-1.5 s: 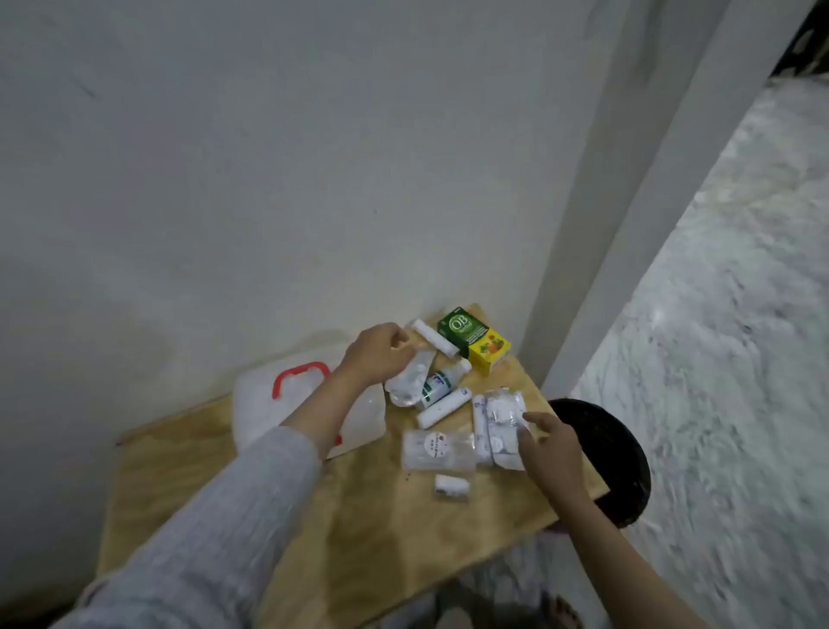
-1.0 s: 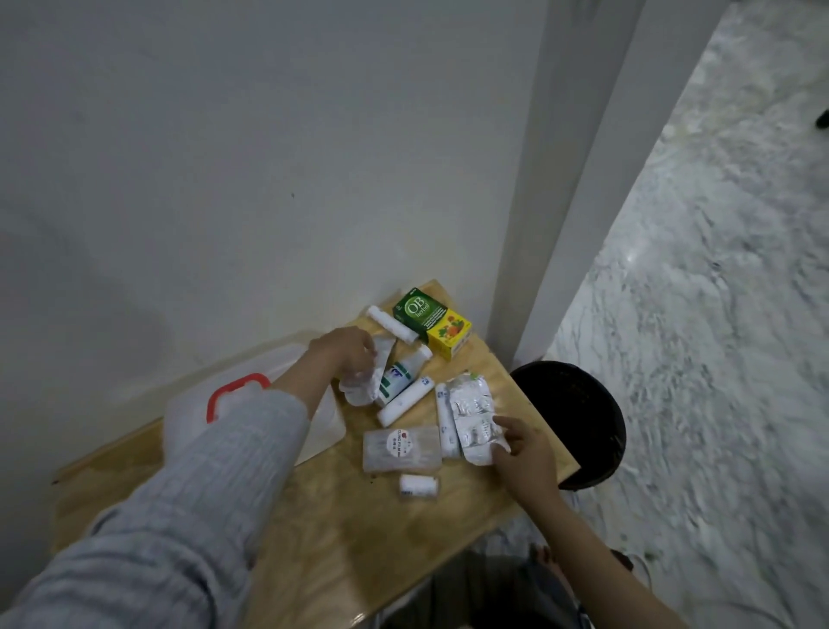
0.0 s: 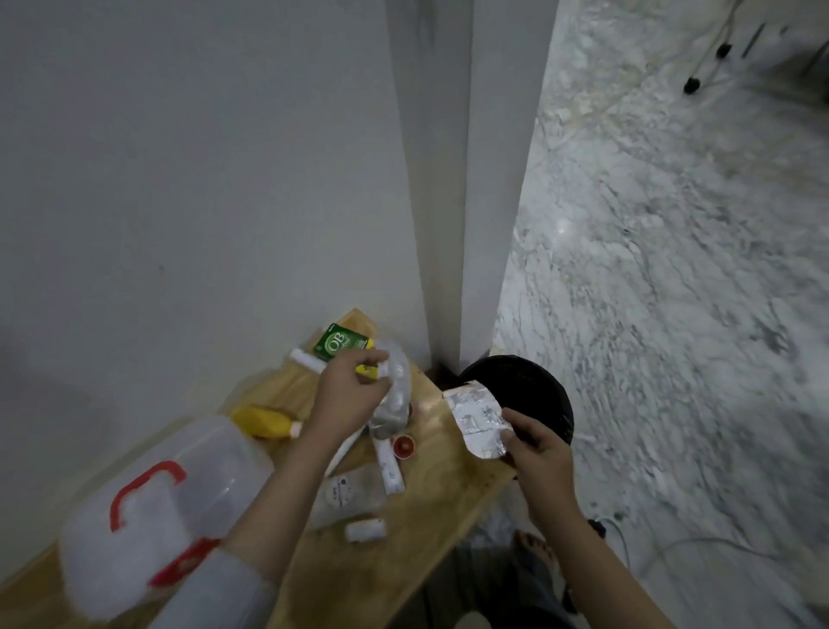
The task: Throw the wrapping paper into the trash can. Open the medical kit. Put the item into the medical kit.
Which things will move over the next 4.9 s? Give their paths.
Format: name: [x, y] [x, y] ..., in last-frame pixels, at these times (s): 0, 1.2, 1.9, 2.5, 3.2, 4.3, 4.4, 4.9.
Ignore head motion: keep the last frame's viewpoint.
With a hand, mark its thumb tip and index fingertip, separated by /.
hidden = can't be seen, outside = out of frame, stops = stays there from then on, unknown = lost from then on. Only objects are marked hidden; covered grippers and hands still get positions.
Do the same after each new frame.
white medical kit with red handle: [162, 516] [162, 516] [182, 507] [191, 497] [181, 529] [191, 503] stops
left hand: [386, 377]/[387, 354] [447, 419]/[445, 396] [189, 592]/[123, 563] [176, 580]/[120, 569] [160, 590]/outside [169, 582]/[78, 587] stops
right hand: [504, 432]/[501, 413] [497, 397]/[492, 383] [218, 553]/[194, 548] [218, 553]/[213, 531] [160, 547]/[152, 534] [168, 442]/[153, 425] [230, 433]/[221, 419] [358, 382]/[366, 359]

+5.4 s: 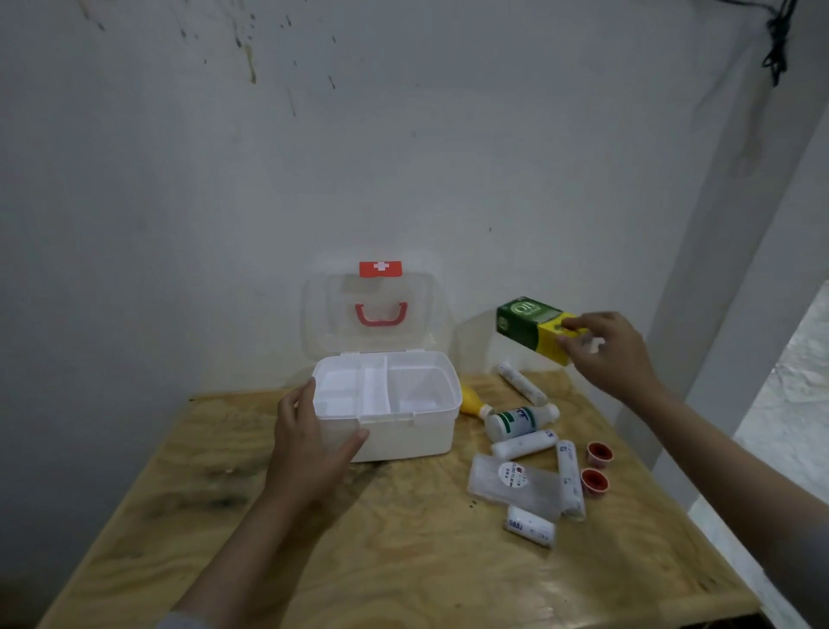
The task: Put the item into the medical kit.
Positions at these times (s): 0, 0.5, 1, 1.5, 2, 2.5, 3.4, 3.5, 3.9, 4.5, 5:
green and yellow medicine box: [539, 328] [420, 378] [398, 399] [398, 395] stops
white bottle with green label: [519, 421] [519, 421] [519, 421] [519, 421] [519, 421] [519, 421] [510, 388] [503, 367] [433, 386] [402, 395] [402, 395]
left hand: [366, 429]/[314, 377] [366, 401]/[328, 367] [369, 403]/[341, 377] stops
right hand: [560, 338]/[563, 325] [436, 372]/[432, 361] [406, 400]/[408, 392] [412, 398]/[400, 381] [511, 372]/[502, 365] [560, 416]/[541, 399] [544, 375]/[536, 363] [540, 354]/[533, 342] [450, 366]/[440, 352] [467, 368]/[461, 363] [480, 409]/[486, 397]

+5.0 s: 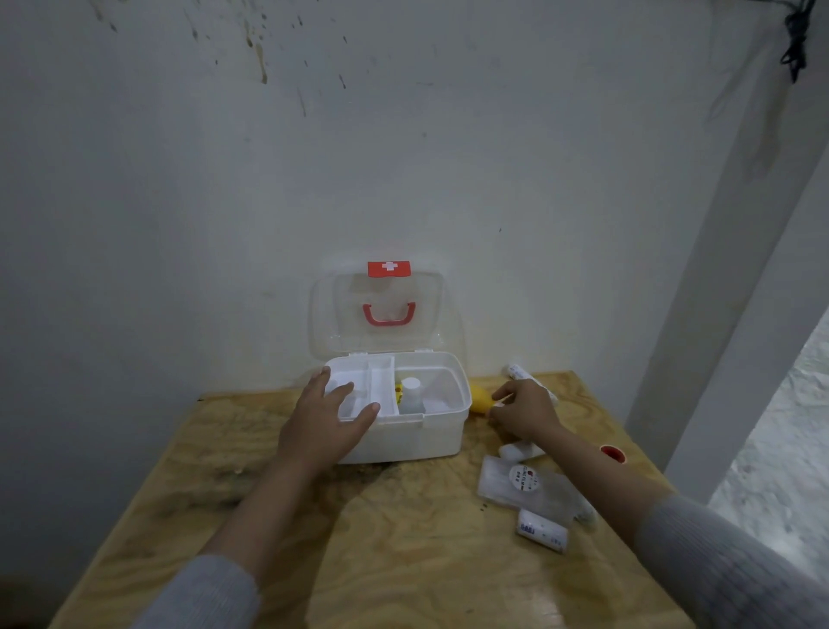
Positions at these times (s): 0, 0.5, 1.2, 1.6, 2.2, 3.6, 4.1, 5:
yellow bottle with white cap: [483, 401] [504, 352] [451, 397] stops
clear flat pack with round sticker: [528, 488] [528, 488] [528, 488] [528, 488] [529, 490] [429, 366] [408, 375] hidden
right hand: [489, 411]/[495, 398] [530, 341]/[537, 332] [449, 385]/[448, 374] [469, 398]/[463, 372] [559, 514]/[539, 482] [453, 369]/[450, 348] [426, 387]/[427, 372] [506, 360]/[499, 355]

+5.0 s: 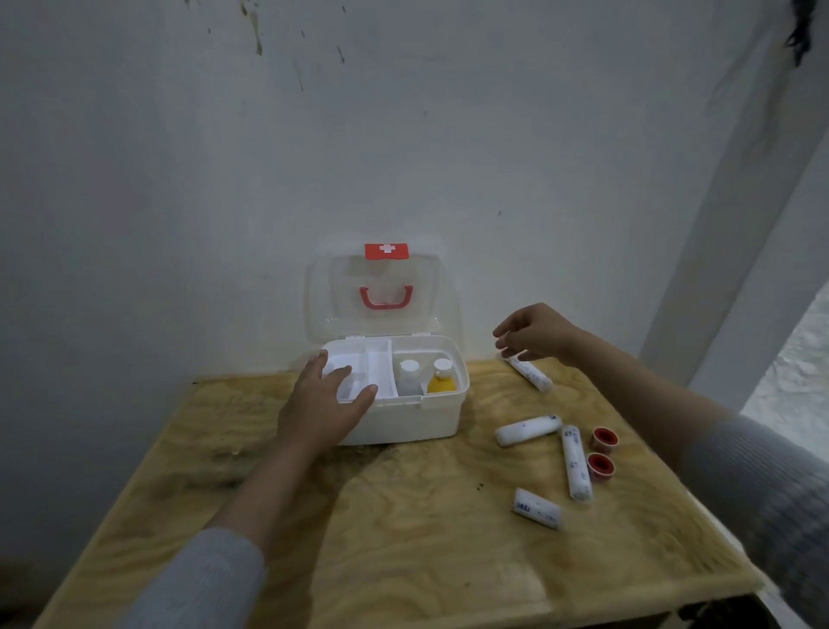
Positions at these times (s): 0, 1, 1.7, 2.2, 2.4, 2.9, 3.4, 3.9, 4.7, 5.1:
long white bandage roll: [528, 371] [515, 401] [510, 403] [506, 337] [473, 317] hidden hidden hidden hidden hidden
long white bandage roll: [527, 429] [527, 429] [521, 427] [512, 358] [487, 335] [443, 352] stops
long white bandage roll: [575, 462] [575, 462] [575, 462] [575, 462] [575, 462] [575, 462] [575, 462] [575, 462] [532, 389] [387, 364]
left hand: [373, 385]/[348, 364] [373, 385]/[348, 365] [373, 385]/[348, 364] [373, 385]/[349, 363] [373, 385]/[348, 363] [373, 384]/[349, 364] [373, 384]/[349, 364] [372, 383]/[348, 363] [372, 383]/[344, 355] [353, 390]/[323, 355]
right hand: [503, 344]/[497, 339] [530, 409]/[533, 406] [532, 436]/[527, 417] [523, 369]/[523, 350] [499, 341]/[497, 323] [457, 357]/[438, 339] [463, 347]/[456, 330] [558, 447]/[559, 440] [535, 415]/[539, 411] [388, 372]/[395, 364]

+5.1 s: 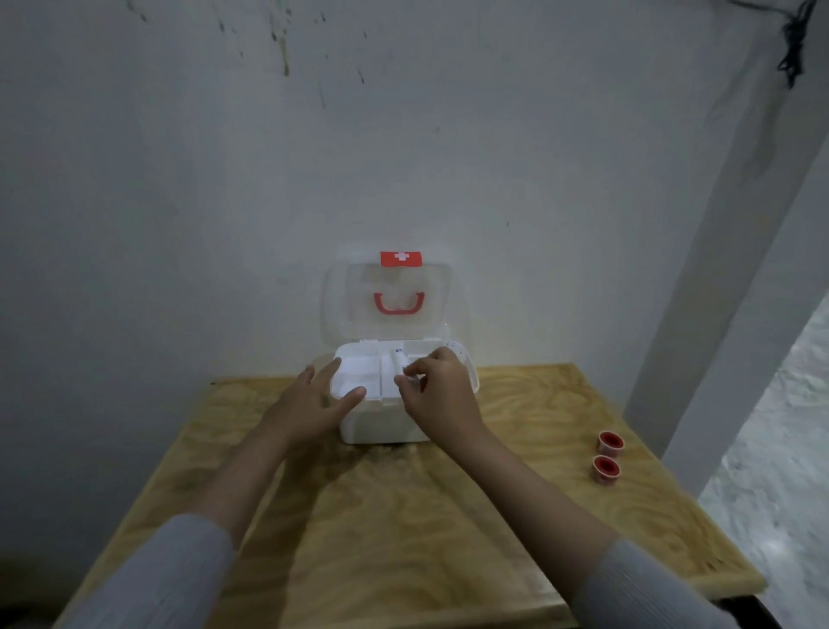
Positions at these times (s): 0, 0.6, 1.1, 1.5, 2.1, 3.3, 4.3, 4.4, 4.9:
short white bandage roll: [546, 505] [546, 505] [545, 506] [497, 450] [363, 386] stops
pair of red tape rolls: [607, 457] [607, 457] [607, 457] [607, 457] [607, 457] [605, 458] [506, 367] [459, 343] [355, 357]
right hand: [402, 372]/[408, 365] [403, 391]/[402, 381] [550, 510]/[549, 482] [501, 464]/[504, 451] [382, 372]/[372, 366] [597, 457]/[595, 454] [496, 386]/[502, 374] [451, 362]/[458, 349] [351, 362]/[362, 360]

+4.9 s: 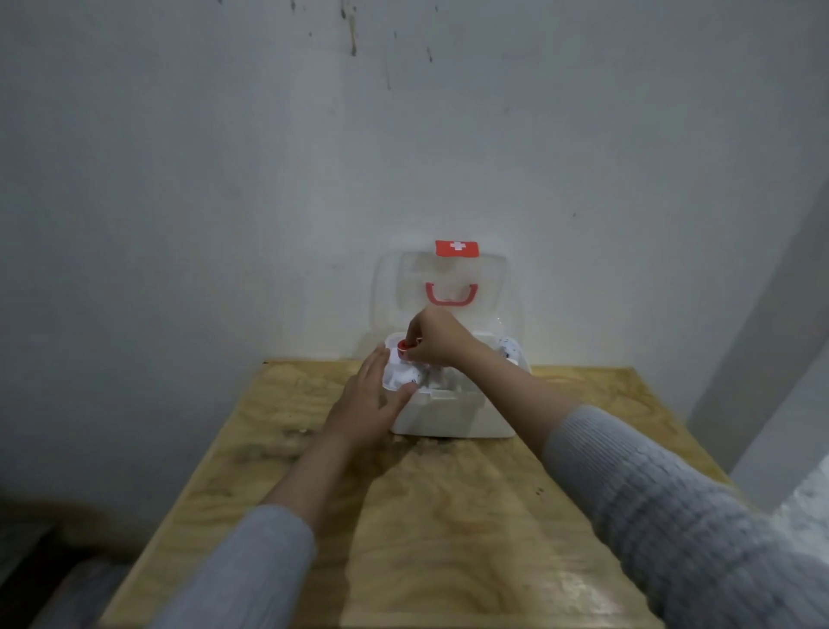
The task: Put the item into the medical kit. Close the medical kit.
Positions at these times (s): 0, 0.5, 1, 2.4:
left hand: [414, 379]/[389, 341] [413, 379]/[391, 341] [413, 381]/[388, 342] [419, 377]/[414, 346]
right hand: [401, 352]/[412, 351] [436, 296]/[437, 288] [459, 270]/[462, 246] [460, 393]/[473, 358]

